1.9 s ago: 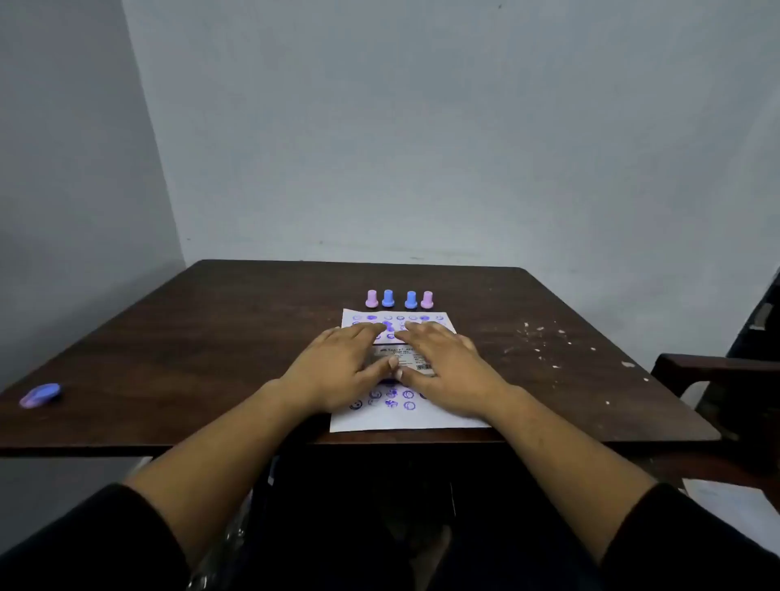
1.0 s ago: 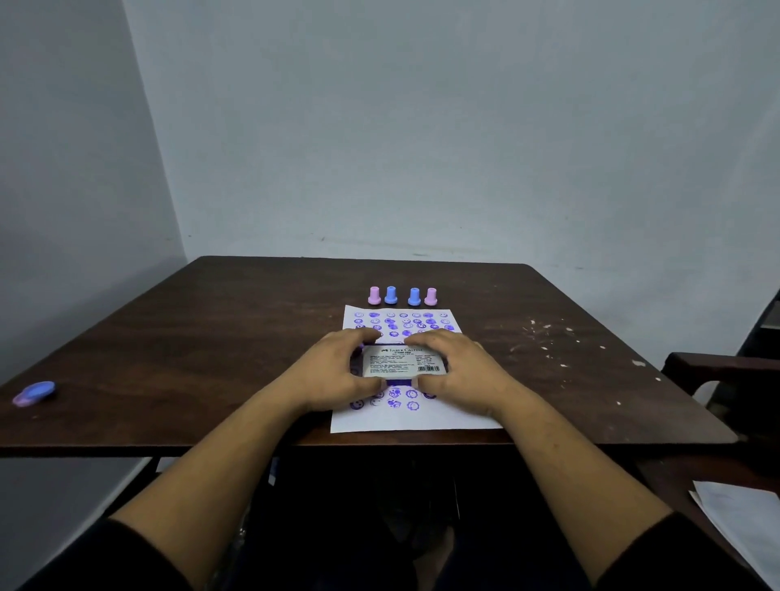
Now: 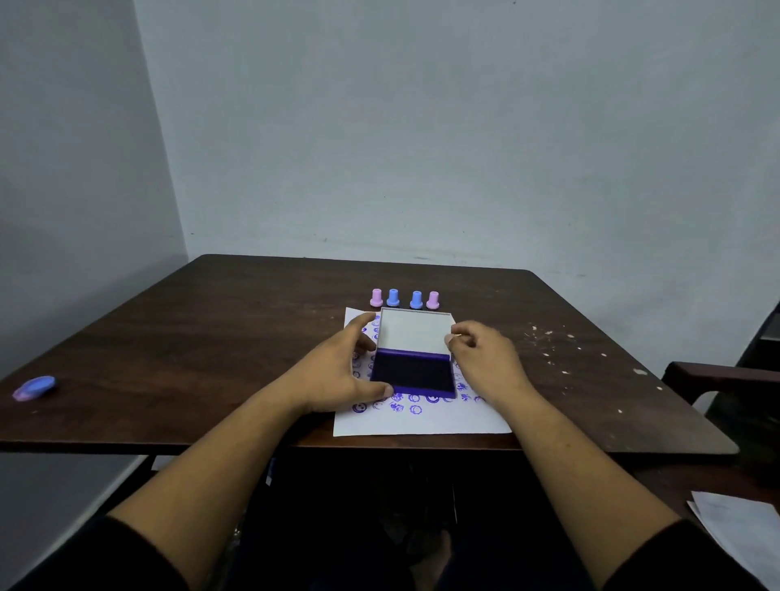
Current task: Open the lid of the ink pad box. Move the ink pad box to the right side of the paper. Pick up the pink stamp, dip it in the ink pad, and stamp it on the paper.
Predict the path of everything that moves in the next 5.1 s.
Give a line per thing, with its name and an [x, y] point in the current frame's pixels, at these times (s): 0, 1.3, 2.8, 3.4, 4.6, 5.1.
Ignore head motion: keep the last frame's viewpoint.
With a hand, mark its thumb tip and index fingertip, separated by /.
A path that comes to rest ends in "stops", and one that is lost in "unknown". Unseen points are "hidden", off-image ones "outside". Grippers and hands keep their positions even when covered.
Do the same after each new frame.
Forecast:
purple ink pad box: [413, 361] [455, 356] [481, 349] stops
pink stamp: [433, 300] [433, 300] [433, 300] [431, 299] [485, 319] [490, 341]
left hand: [394, 391]/[379, 311] [382, 342]/[370, 317] [380, 363]/[379, 344] [379, 363]/[381, 350] stops
right hand: [452, 334]/[450, 332] [459, 378]/[460, 320] [449, 301]/[447, 298] [430, 297]/[433, 288] [490, 319]/[492, 317] [489, 338]/[493, 335]

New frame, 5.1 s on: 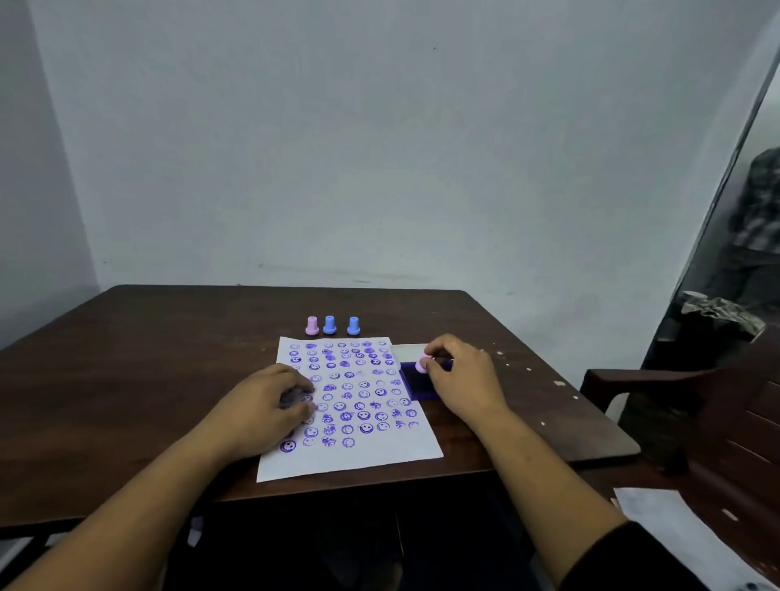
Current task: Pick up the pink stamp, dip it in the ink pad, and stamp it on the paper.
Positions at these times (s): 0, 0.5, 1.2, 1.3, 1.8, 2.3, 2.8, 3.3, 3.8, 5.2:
pink stamp: [424, 364] [421, 369] [421, 372] [421, 372] [420, 371] [419, 354] [426, 352] [421, 358] [390, 378] [365, 438]
right hand: [423, 361]/[427, 358] [417, 365]/[423, 362] [419, 366]/[423, 365] [419, 366]/[423, 365] [417, 364]/[423, 364] [422, 347]/[430, 346] [425, 362]/[413, 349] [421, 369]/[411, 353] [400, 377]/[400, 363] [365, 434]/[357, 422]

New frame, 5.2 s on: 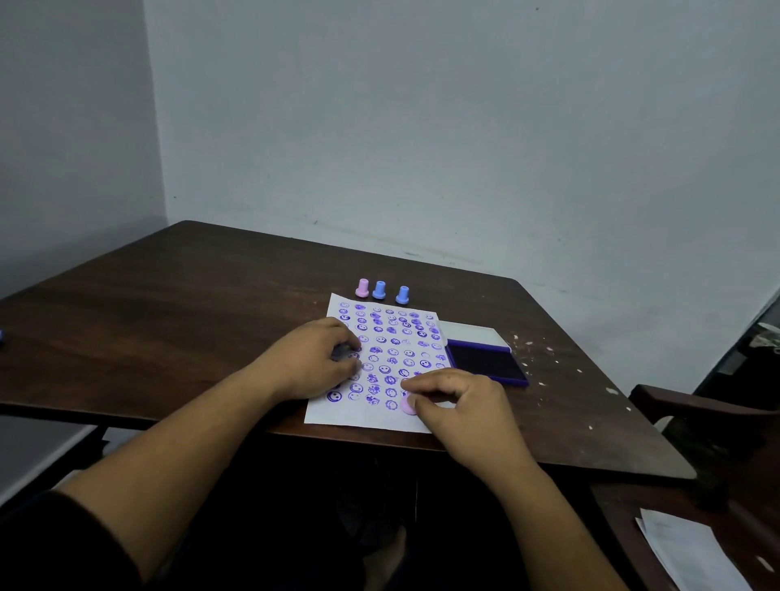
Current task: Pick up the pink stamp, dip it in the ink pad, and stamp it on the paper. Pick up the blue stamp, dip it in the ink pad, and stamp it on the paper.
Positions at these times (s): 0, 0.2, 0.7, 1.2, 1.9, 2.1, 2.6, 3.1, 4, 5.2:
pink stamp: [409, 403] [410, 403] [410, 404] [453, 315] [423, 286] [420, 295] stops
blue stamp: [402, 295] [402, 295] [402, 295] [402, 295] [402, 295] [402, 295] [402, 295] [400, 297] [470, 347] [454, 346]
right hand: [409, 399]/[405, 386] [409, 399]/[404, 386] [409, 400]/[404, 388] [459, 314]/[458, 293] [426, 287]/[425, 272] [425, 295]/[424, 280] [421, 300]/[415, 286] [405, 286]/[397, 286] [470, 343]/[475, 342] [458, 338]/[463, 340]

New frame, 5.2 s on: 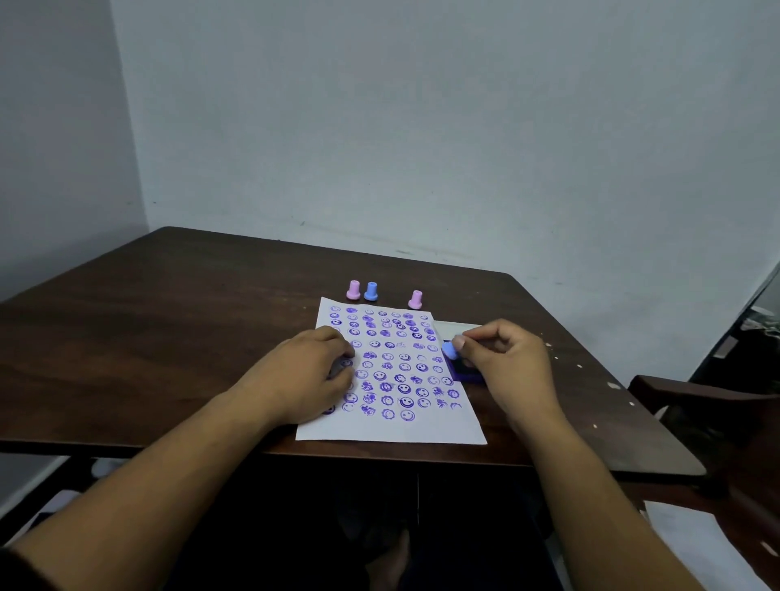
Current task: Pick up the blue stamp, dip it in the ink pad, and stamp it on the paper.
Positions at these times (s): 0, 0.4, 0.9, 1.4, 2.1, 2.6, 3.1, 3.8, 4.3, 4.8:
blue stamp: [452, 349] [442, 342] [440, 344] [441, 345] [442, 348] [428, 397] [427, 410] [428, 411] [471, 290] [407, 269]
right hand: [456, 341]/[462, 342] [446, 353]/[431, 336] [442, 356]/[426, 338] [443, 360]/[437, 336] [449, 362]/[448, 339] [432, 400]/[435, 386] [432, 412]/[432, 400] [429, 411]/[430, 401] [481, 290]/[488, 271] [412, 268]/[411, 255]

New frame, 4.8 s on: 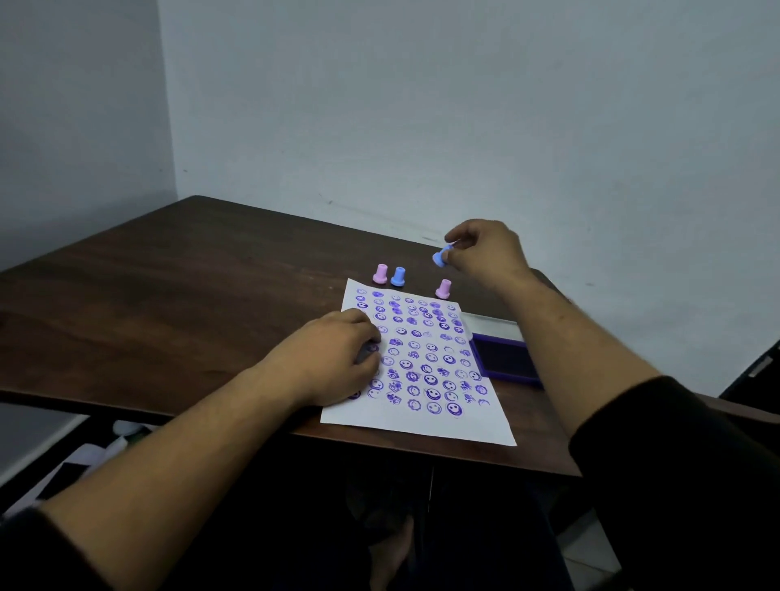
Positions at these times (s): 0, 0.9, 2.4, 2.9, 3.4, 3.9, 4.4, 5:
blue stamp: [442, 256] [421, 287] stops
blue stamp: [399, 277] [399, 277] [514, 341] [507, 355] [507, 355] [519, 342] [522, 352] [507, 356]
right hand: [447, 255]/[447, 242] [427, 283]/[419, 264] [518, 341]/[519, 335] [507, 354]/[506, 352] [505, 352]/[509, 351] [522, 341]/[527, 343] [525, 372]/[490, 339] [496, 383]/[467, 345]

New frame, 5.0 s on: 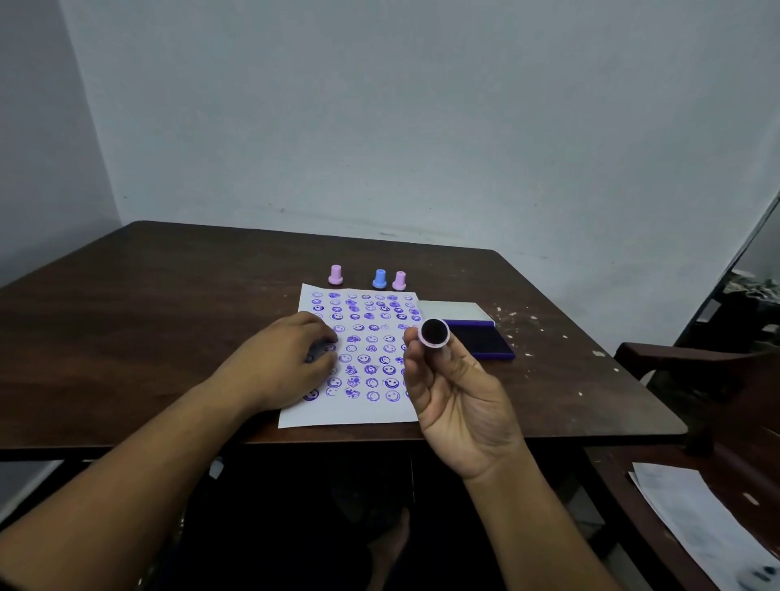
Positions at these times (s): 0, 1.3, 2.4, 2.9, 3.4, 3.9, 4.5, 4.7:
blue stamp: [434, 333] [433, 330] [431, 385] [430, 390] [431, 389] [425, 303] [372, 263] [359, 265]
right hand: [427, 360]/[406, 329] [444, 344]/[415, 334] [428, 372]/[429, 372] [426, 379]/[432, 388] [421, 376]/[432, 385] [421, 288]/[425, 299] [375, 255]/[377, 263] [367, 265]/[364, 268]

